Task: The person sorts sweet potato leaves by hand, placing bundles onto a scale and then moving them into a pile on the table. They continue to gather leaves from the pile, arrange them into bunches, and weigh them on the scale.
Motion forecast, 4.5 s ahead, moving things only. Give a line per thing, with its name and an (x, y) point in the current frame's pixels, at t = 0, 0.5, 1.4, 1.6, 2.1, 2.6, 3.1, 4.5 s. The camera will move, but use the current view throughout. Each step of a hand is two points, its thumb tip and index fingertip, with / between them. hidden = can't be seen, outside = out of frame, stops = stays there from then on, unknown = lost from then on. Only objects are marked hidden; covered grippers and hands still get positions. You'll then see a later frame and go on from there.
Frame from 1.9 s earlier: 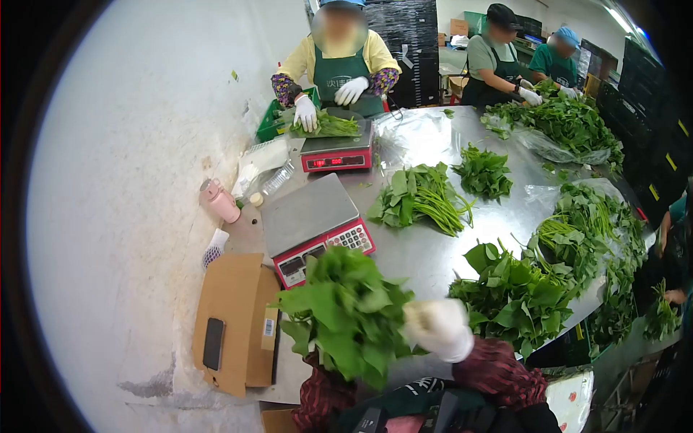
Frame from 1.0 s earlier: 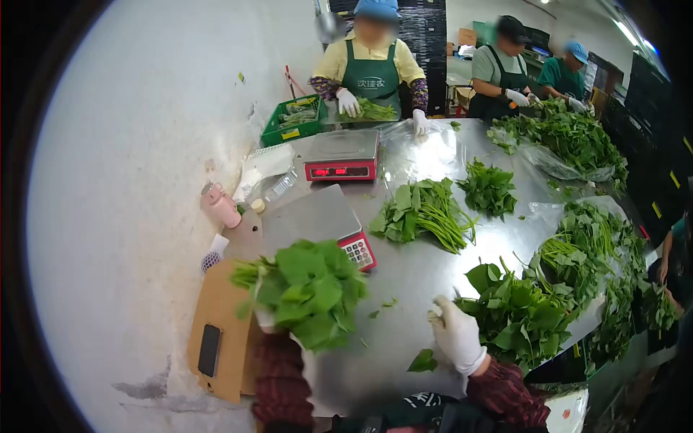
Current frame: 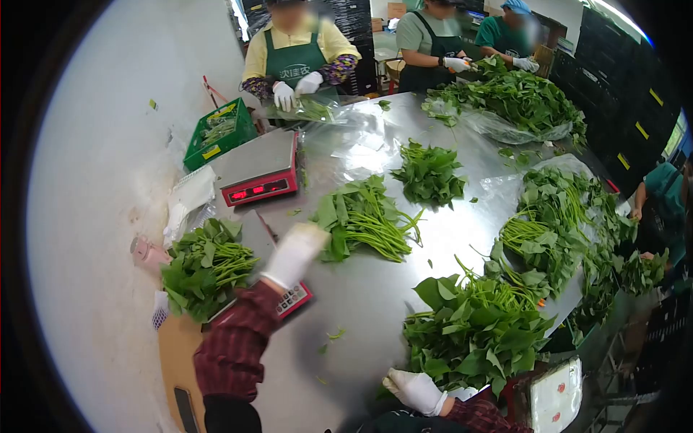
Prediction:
bunch of sweet potato leaves: (360, 220) (356, 223) (337, 282) (315, 315) (292, 361) (325, 413) (346, 406) (398, 385)
left hand: (310, 248)/(323, 235) (374, 256)/(377, 248) (358, 314)/(368, 299) (285, 327)/(278, 302) (241, 387)/(228, 358) (316, 430)/(300, 395) (331, 410)/(327, 397) (178, 385)/(167, 375)
right hand: (385, 382)/(395, 381) (401, 374)/(410, 375) (407, 330)/(408, 317) (413, 333)/(414, 322) (373, 366)/(374, 358) (316, 425)/(317, 398) (339, 404)/(332, 392) (397, 355)/(395, 363)

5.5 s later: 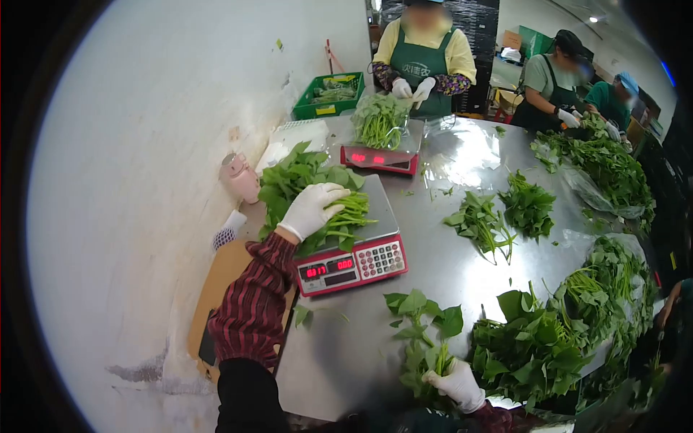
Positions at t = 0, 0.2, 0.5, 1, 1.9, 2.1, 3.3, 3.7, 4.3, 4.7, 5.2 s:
bunch of sweet potato leaves: (429, 368) (431, 373) (425, 379) (436, 374) (440, 373) (437, 376) (436, 380) (436, 381) (430, 393) (377, 348) (393, 369)
left hand: (342, 212)/(347, 197) (341, 288)/(345, 283) (338, 325)/(343, 318) (424, 375)/(422, 359) (360, 347)/(365, 335) (283, 221)/(296, 201) (361, 343)/(361, 331) (415, 369)/(415, 356) (434, 392)/(435, 382) (405, 372)/(410, 362) (408, 388)/(424, 378)
right hand: (428, 374)/(430, 375) (432, 378)/(431, 378) (428, 382)/(428, 380) (434, 357)/(434, 357) (441, 359)/(442, 355) (441, 362)/(442, 359) (453, 364)/(443, 373) (449, 364)/(438, 369) (516, 317)/(508, 317) (459, 359)/(461, 358) (431, 377)/(435, 377)

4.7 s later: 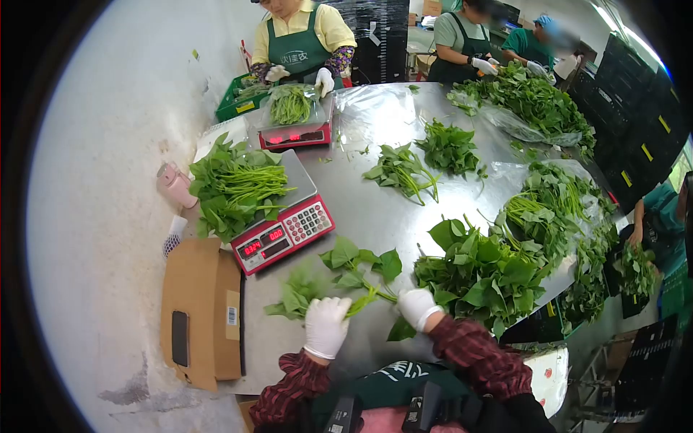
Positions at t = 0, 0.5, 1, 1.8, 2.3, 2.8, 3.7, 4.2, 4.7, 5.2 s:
bunch of sweet potato leaves: (312, 297) (336, 317) (343, 302) (295, 307) (298, 330) (300, 327) (333, 279) (359, 325) (350, 339) (265, 268)
small bunch of sweet potato leaves: (402, 171) (402, 171) (402, 171) (402, 171) (402, 171) (399, 170) (425, 175) hidden hidden hidden
left hand: (347, 316)/(348, 304) (357, 334)/(368, 319) (363, 338)/(372, 323) (309, 318)/(311, 299) (332, 330)/(332, 320) (338, 327)/(336, 315) (366, 278)/(369, 253) (345, 301)/(344, 288) (313, 303)/(319, 303) (219, 300)/(223, 294)
right hand: (406, 298)/(407, 297) (377, 318)/(383, 319) (372, 306)/(372, 319) (518, 206)/(528, 201) (432, 197)/(450, 188) (427, 185)/(430, 182) (435, 197)/(439, 194) (364, 254)/(374, 242) (344, 262)/(347, 261) (402, 260)/(394, 279)

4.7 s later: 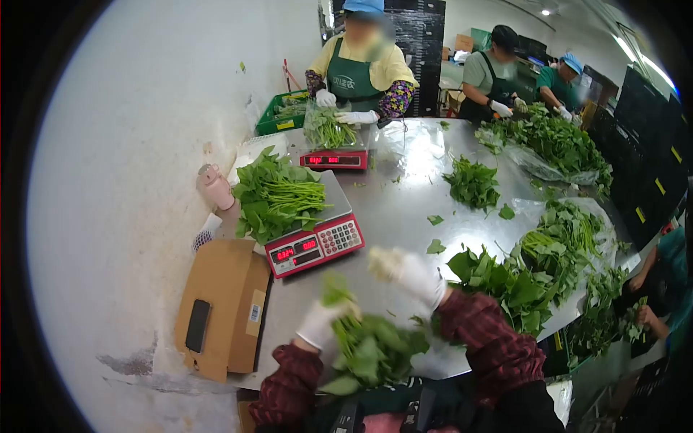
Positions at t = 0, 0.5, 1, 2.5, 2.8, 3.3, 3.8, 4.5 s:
bunch of sweet potato leaves: (368, 344) (295, 272) (315, 308) (297, 303) stops
leafy bunch of sweet potato leaves: (472, 183) (472, 183) (472, 183) (472, 183) (472, 183) (472, 183) (472, 183) (483, 195)
left hand: (343, 302)/(348, 303) (253, 291)/(257, 286) (243, 295)/(248, 291) (389, 325)/(394, 313) (429, 293)/(436, 284) (467, 187)/(465, 185) (446, 157)/(461, 154) (466, 180)/(472, 178)
right hand: (378, 266)/(378, 269) (425, 273)/(416, 290) (418, 286)/(411, 302) (559, 243)/(566, 232) (596, 263)/(596, 268) (572, 281)/(571, 288) (587, 297)/(585, 299) (580, 289)/(578, 291)

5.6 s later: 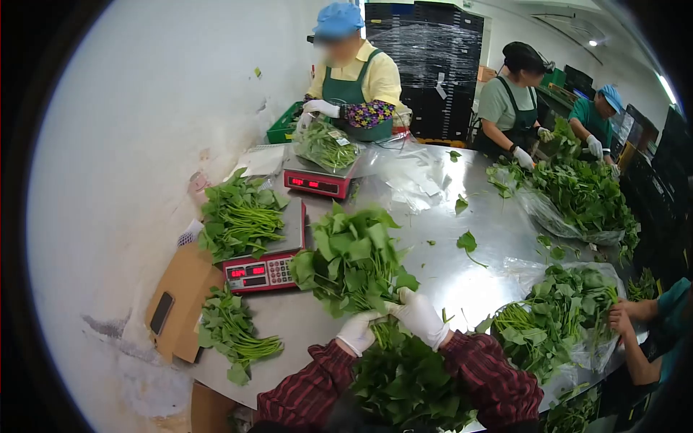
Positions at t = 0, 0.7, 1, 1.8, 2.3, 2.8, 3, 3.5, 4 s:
leafy bunch of sweet potato leaves: (355, 265) (308, 269) (315, 256) (303, 241) (299, 246) (299, 240) (257, 242) (287, 244) (287, 248)
left hand: (377, 308)/(386, 305) (336, 302)/(342, 300) (344, 304)/(345, 290) (338, 292)/(336, 273) (321, 284)/(329, 277) (325, 276)/(323, 266) (293, 263)/(292, 255) (317, 280)/(317, 266) (325, 289)/(327, 277)
right hand: (385, 302)/(398, 303) (466, 269)/(477, 258) (338, 287)/(361, 268) (343, 278)/(346, 284) (340, 295)/(340, 292) (348, 321)/(349, 319) (378, 320)/(370, 310) (340, 334)/(333, 323) (316, 325)/(345, 281)

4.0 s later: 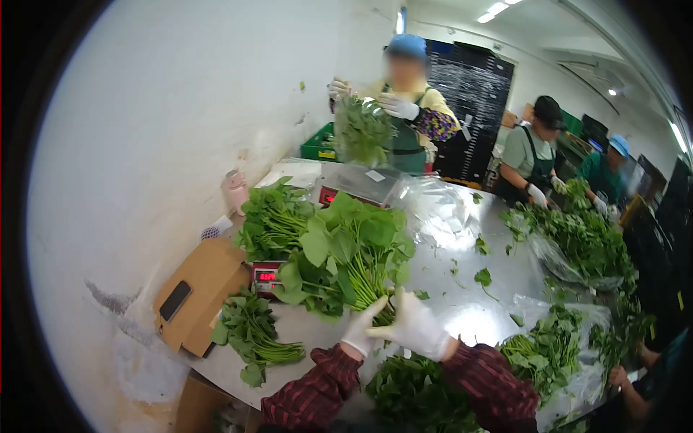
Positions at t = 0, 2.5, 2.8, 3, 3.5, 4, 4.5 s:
bunch of sweet potato leaves: hidden hidden (538, 237) (456, 295) (402, 293) (470, 253) (362, 328)

